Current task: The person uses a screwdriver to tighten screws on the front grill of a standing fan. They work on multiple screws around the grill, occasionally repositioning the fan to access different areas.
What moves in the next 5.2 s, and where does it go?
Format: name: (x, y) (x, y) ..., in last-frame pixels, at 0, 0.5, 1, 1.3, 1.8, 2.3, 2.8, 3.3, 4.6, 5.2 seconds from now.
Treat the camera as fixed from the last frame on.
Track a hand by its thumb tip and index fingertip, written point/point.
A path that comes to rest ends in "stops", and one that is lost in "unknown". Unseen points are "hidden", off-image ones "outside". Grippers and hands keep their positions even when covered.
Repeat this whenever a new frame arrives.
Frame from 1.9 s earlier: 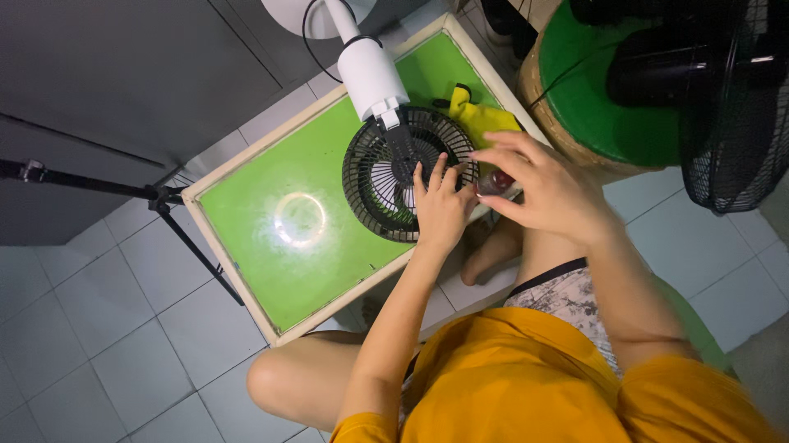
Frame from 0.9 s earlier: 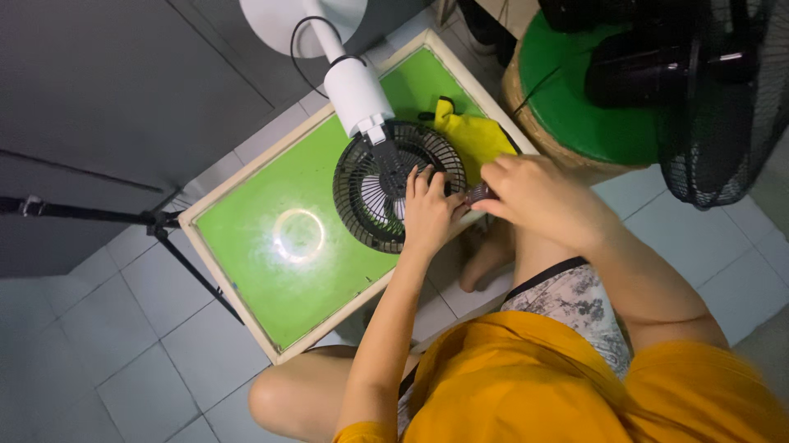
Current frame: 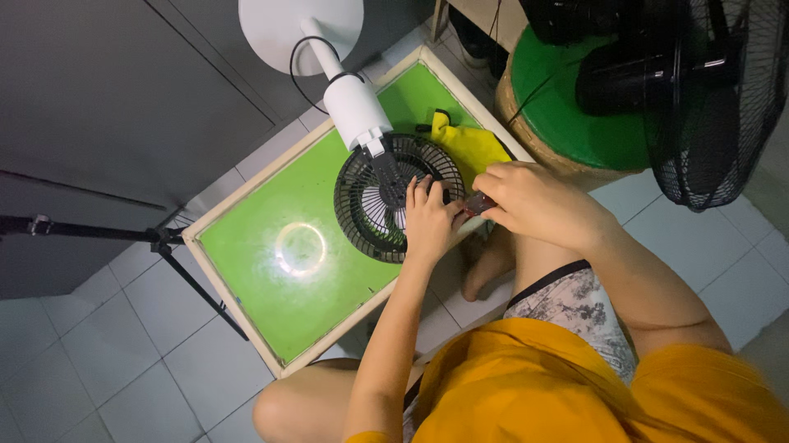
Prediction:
right hand: (482, 215)/(484, 196) (481, 212)/(465, 185) (470, 219)/(464, 187) (479, 214)/(467, 187) (486, 216)/(466, 186) (467, 222)/(465, 194) (481, 228)/(460, 198) (469, 229)/(464, 195) (454, 231)/(450, 205) (465, 221)/(462, 203)

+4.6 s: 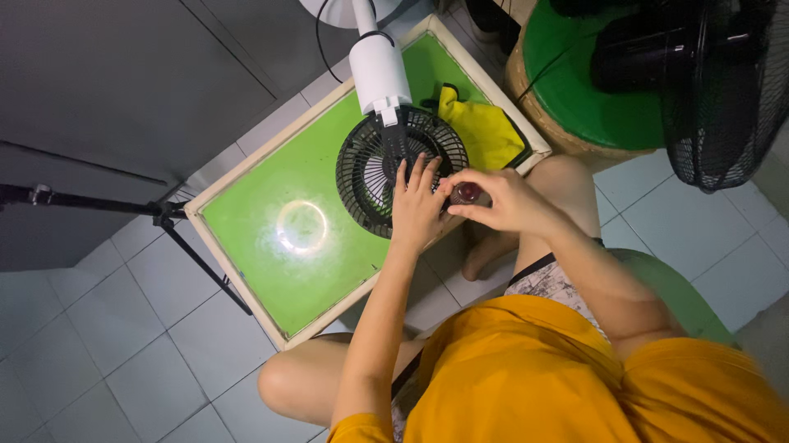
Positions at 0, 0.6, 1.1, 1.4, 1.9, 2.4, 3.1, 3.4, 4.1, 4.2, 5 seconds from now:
screwdriver with red and black handle: (464, 193) (472, 186) (474, 193) (460, 191) (460, 190) (462, 192) (466, 193) (461, 197) (477, 196) (485, 190) (452, 157)
left hand: (455, 208)/(450, 179) (463, 208)/(454, 173) (466, 208)/(450, 178) (452, 211)/(453, 175) (459, 210)/(451, 177) (463, 210)/(449, 171) (447, 219)/(427, 168) (452, 220)/(426, 169) (455, 217)/(433, 166) (452, 221)/(432, 167) (450, 200)/(448, 196)
right hand: (452, 211)/(449, 186) (463, 202)/(462, 183) (471, 208)/(463, 183) (443, 205)/(451, 179) (449, 208)/(456, 179) (454, 209)/(451, 188) (455, 205)/(454, 198) (462, 213)/(447, 185) (475, 216)/(468, 204) (488, 204)/(484, 188) (468, 128)/(461, 119)

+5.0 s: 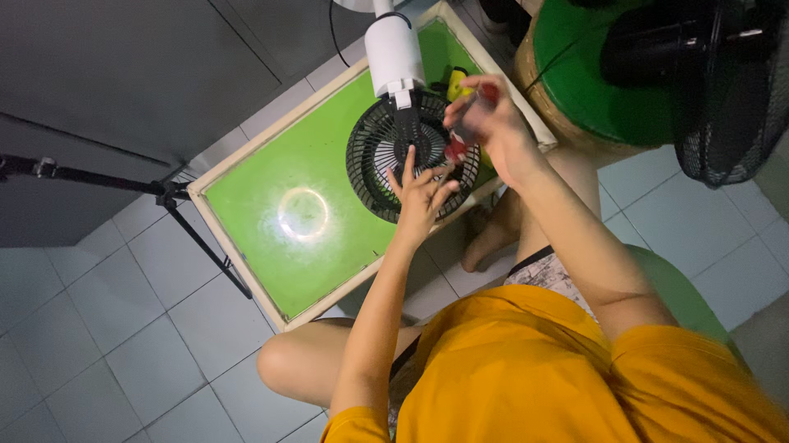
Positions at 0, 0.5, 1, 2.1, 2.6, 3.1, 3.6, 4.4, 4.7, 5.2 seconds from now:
screwdriver with red and black handle: (462, 139) (501, 161) (479, 177) (486, 182) (474, 179) (471, 180) (474, 172) (479, 172) (478, 171) (474, 177)
left hand: (457, 186)/(454, 183) (462, 206)/(446, 158) (467, 199)/(448, 159) (457, 201)/(462, 179) (468, 200)/(463, 187) (464, 198)/(464, 186) (471, 200)/(464, 180) (468, 199)/(460, 187) (468, 200)/(462, 189) (463, 197)/(460, 188)
right hand: (481, 109)/(473, 101) (496, 177)/(504, 130) (470, 194)/(471, 161) (483, 196)/(501, 172) (470, 196)/(490, 167) (471, 197)/(471, 167) (458, 183)/(494, 163) (471, 190)/(478, 161) (463, 200)/(475, 152) (465, 200)/(461, 157)

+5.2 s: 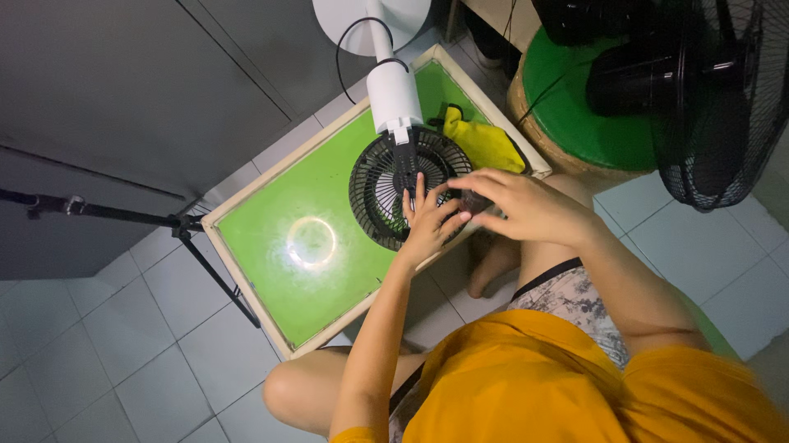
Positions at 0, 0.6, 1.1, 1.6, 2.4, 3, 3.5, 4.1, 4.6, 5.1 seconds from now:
small white fan with black grill: (402, 145) (401, 144) (403, 145) (404, 147) (402, 146) (403, 144) (401, 145) (395, 144) (393, 132) (386, 141)
screwdriver with red and black handle: (475, 201) (477, 198) (476, 193) (481, 190) (477, 203) (480, 202) (477, 205) (474, 207) (509, 148) (478, 127)
left hand: (468, 219)/(465, 210) (466, 220)/(463, 211) (465, 217)/(464, 210) (467, 220)/(465, 212) (469, 227)/(465, 213) (467, 228)/(467, 214) (465, 225)/(466, 214) (471, 228)/(468, 213) (443, 202)/(431, 176) (441, 214)/(370, 171)
right hand: (466, 222)/(462, 182) (459, 211)/(476, 182) (463, 219)/(474, 179) (461, 212)/(483, 178) (464, 226)/(474, 195) (459, 222)/(474, 190) (461, 223)/(477, 196) (465, 227)/(464, 201) (531, 130)/(535, 124) (475, 75)/(463, 96)

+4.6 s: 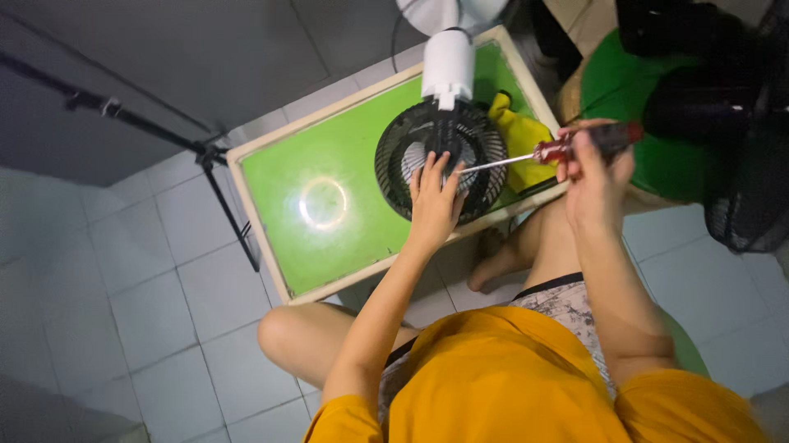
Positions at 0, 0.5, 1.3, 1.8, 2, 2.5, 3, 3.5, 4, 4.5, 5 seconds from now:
small white fan with black grill: (446, 111) (436, 120) (440, 117) (424, 116) (422, 123) (421, 132) (412, 161) stops
screwdriver with red and black handle: (552, 151) (516, 125) (503, 91) (502, 101) (500, 108) (496, 119) (511, 121) (485, 147) (447, 184) (463, 181) (467, 181)
left hand: (467, 194)/(461, 165) (462, 206)/(401, 148) (448, 230)/(399, 167) (422, 242)/(380, 174) (422, 243)/(381, 175) (421, 242)/(380, 174) (425, 216)/(372, 172) (329, 234)/(320, 231) (383, 258)/(375, 255) (399, 252)/(394, 248) (381, 239)/(377, 237)
right hand: (581, 137)/(585, 131) (526, 70)/(507, 90) (513, 40)/(499, 66) (512, 48)/(503, 68) (506, 56)/(502, 71) (490, 75)/(483, 72) (507, 73)/(500, 74) (503, 85)/(497, 104) (465, 129)/(460, 139) (488, 132)/(482, 140) (493, 131)/(486, 140)

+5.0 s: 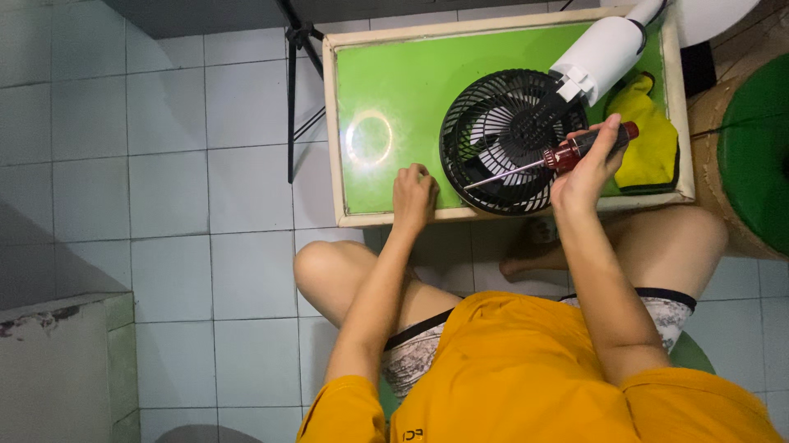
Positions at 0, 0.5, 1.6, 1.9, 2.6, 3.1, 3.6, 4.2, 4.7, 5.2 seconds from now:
small white fan with black grill: (563, 97) (563, 97) (563, 97) (563, 97) (563, 97) (563, 97) (531, 122) (574, 121) (599, 134) (597, 119)
screwdriver with red and black handle: (561, 159) (619, 173) (659, 201) (657, 200) (612, 179) (579, 174) (585, 165) (634, 159) (657, 187) (622, 214)
tiny metal screw: hidden (466, 198) (498, 226) (499, 221) (471, 204) (460, 191) (514, 154) (556, 155) (524, 215) (556, 214)
left hand: (434, 185)/(431, 182) (458, 199)/(459, 193) (494, 234)/(490, 222) (494, 229)/(491, 217) (468, 213)/(465, 202) (488, 217)/(470, 171) (443, 137)/(429, 131) (481, 159)/(458, 153) (514, 202)/(496, 184) (516, 191)/(500, 178)
right hand: (622, 116)/(603, 123) (728, 145)/(670, 147) (786, 195)/(706, 190) (784, 195)/(707, 189) (675, 163)/(655, 158) (629, 152)/(606, 163) (628, 143)/(596, 156) (682, 136)/(644, 137) (714, 171)/(709, 165) (614, 212)/(648, 196)

